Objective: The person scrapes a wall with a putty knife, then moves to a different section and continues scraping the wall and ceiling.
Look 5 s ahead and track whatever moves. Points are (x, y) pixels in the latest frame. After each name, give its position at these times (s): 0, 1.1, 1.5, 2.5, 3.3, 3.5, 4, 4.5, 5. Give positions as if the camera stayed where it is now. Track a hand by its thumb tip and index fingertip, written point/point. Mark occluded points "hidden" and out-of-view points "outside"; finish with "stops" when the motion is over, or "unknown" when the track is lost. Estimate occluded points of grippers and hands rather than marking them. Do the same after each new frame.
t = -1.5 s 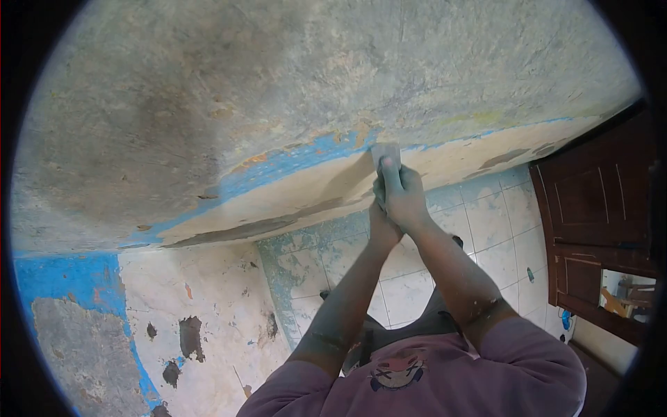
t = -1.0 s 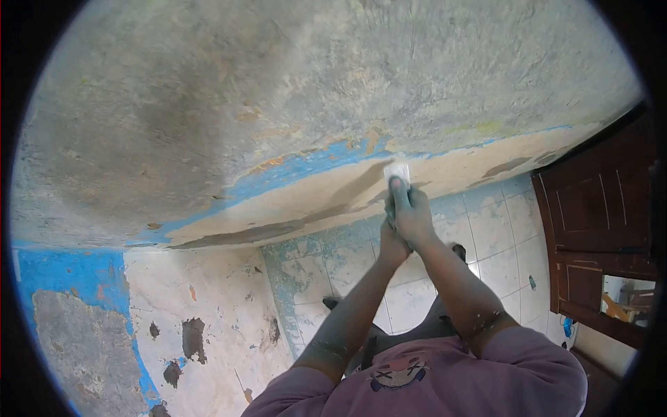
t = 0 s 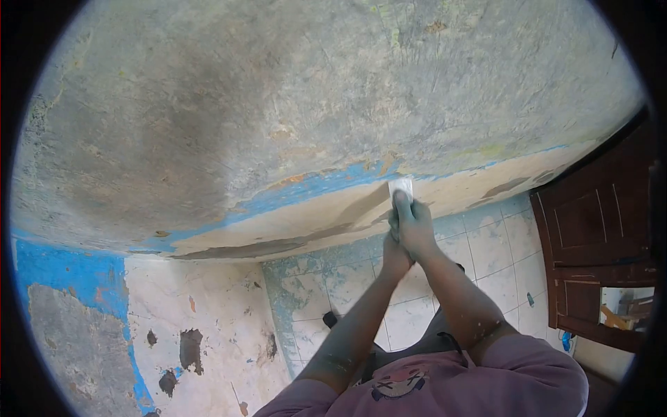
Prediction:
metal putty knife with teal handle: (400, 196) (399, 188) (402, 209) (396, 207) (395, 178) (401, 188) (405, 196) (400, 188) (397, 189)

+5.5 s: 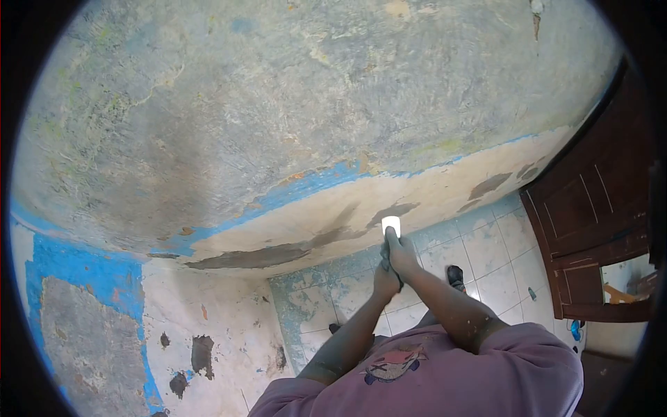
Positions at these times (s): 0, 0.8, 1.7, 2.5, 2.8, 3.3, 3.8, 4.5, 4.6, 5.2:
metal putty knife with teal handle: (391, 232) (382, 195) (377, 187) (381, 184) (384, 192) (379, 177) (383, 186) (377, 216) (371, 210) (358, 202)
left hand: (400, 257)/(397, 256) (388, 221)/(385, 215) (386, 214)/(384, 212) (389, 213)/(387, 212) (391, 214)/(390, 210) (390, 206)/(390, 206) (392, 215)/(390, 212) (385, 241)/(388, 241) (379, 234)/(383, 235) (369, 226)/(374, 225)
right hand: (390, 228)/(386, 248) (380, 189)/(373, 211) (376, 183)/(370, 205) (380, 176)/(375, 198) (381, 182)/(376, 204) (378, 173)/(373, 198) (382, 180)/(376, 202) (375, 211)/(372, 231) (367, 204)/(364, 226) (352, 196)/(352, 217)

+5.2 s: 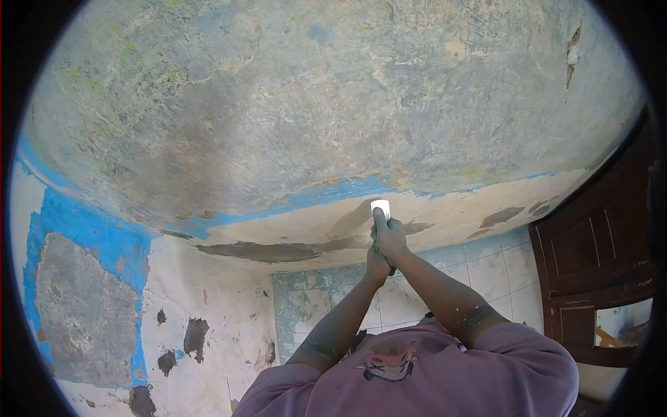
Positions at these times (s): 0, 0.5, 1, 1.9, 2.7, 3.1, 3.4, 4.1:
metal putty knife with teal handle: (380, 215) (373, 201) (376, 210) (393, 234) (379, 217) (377, 205) (380, 216) (378, 208)
left hand: (387, 238)/(391, 239) (389, 234)/(387, 231) (390, 241)/(389, 237) (384, 257)/(389, 252) (381, 251)/(390, 264) (381, 239)/(389, 254) (387, 248)/(390, 261) (385, 243)/(391, 252)
right hand: (377, 208)/(373, 228) (368, 197)/(365, 219) (372, 206)/(367, 225) (390, 240)/(383, 238) (376, 213)/(372, 232) (375, 204)/(369, 225) stops

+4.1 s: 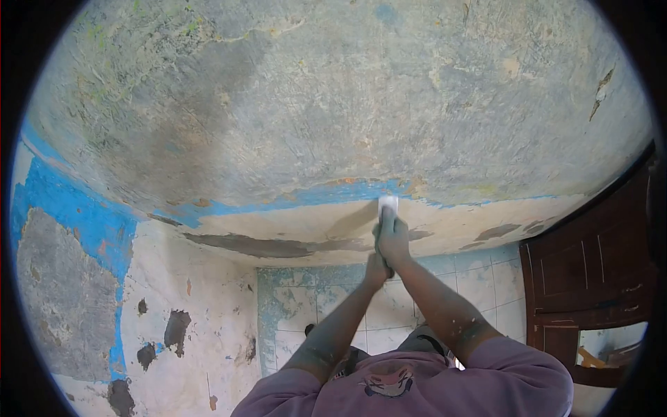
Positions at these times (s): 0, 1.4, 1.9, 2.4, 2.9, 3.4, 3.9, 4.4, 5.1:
metal putty knife with teal handle: (388, 213) (386, 210) (388, 226) (384, 211) (384, 211) (373, 257) (348, 257) (378, 246) (369, 243)
left hand: (390, 249)/(393, 259) (387, 257)/(388, 252) (386, 259)/(391, 261) (389, 258)/(389, 245) (384, 246)/(394, 252) (376, 288)/(374, 271) (333, 269)/(341, 262) (386, 244)/(389, 257) (363, 239)/(376, 254)
right hand: (387, 211)/(379, 232) (386, 207)/(376, 229) (386, 219)/(378, 240) (383, 205)/(376, 226) (383, 206)/(376, 228) (365, 271)/(367, 265) (358, 260)/(338, 270) (379, 263)/(369, 271) (362, 257)/(368, 248)

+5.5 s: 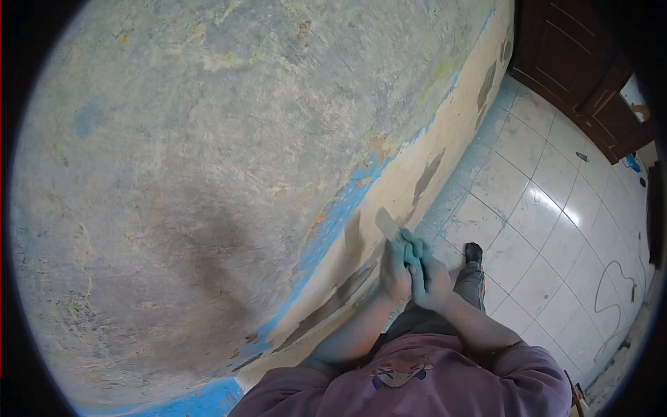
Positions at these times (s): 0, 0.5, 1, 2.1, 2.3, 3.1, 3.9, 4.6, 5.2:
metal putty knife with teal handle: (396, 237) (383, 219) (372, 198) (384, 216) (381, 213) (397, 226) (384, 218) (371, 207) (381, 212)
left hand: (392, 245)/(413, 239) (368, 219)/(401, 229) (352, 202)/(393, 210) (365, 213)/(401, 227) (360, 210)/(398, 223) (381, 216)/(402, 227) (390, 210)/(405, 222) (380, 196)/(395, 210) (390, 199)/(402, 212)
right hand: (411, 266)/(410, 250) (402, 254)/(401, 243) (396, 238)/(396, 231) (404, 250)/(404, 243) (402, 245)/(402, 238) (420, 237)/(412, 257) (403, 232)/(394, 238) (395, 221)/(384, 220) (402, 219)/(390, 209)

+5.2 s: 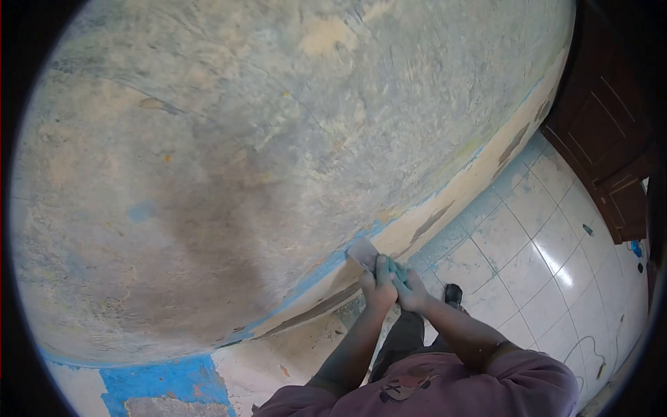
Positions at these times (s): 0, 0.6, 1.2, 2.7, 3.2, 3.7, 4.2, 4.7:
metal putty knife with teal handle: (374, 262) (378, 263) (375, 302) (283, 324) (276, 323) (273, 323) (271, 323) (271, 329)
left hand: (384, 255)/(391, 268) (386, 259)/(392, 272) (384, 309)/(387, 287) (293, 332)/(294, 319) (293, 331)/(300, 320) (292, 333)/(304, 331) (290, 336)/(303, 331) (287, 339)/(299, 334)
right hand: (390, 272)/(383, 258) (394, 272)/(386, 274) (386, 328)/(393, 316) (269, 324)/(283, 329) (264, 325)/(280, 329) (265, 322)/(278, 330) (265, 323)/(277, 329) (262, 328)/(279, 332)

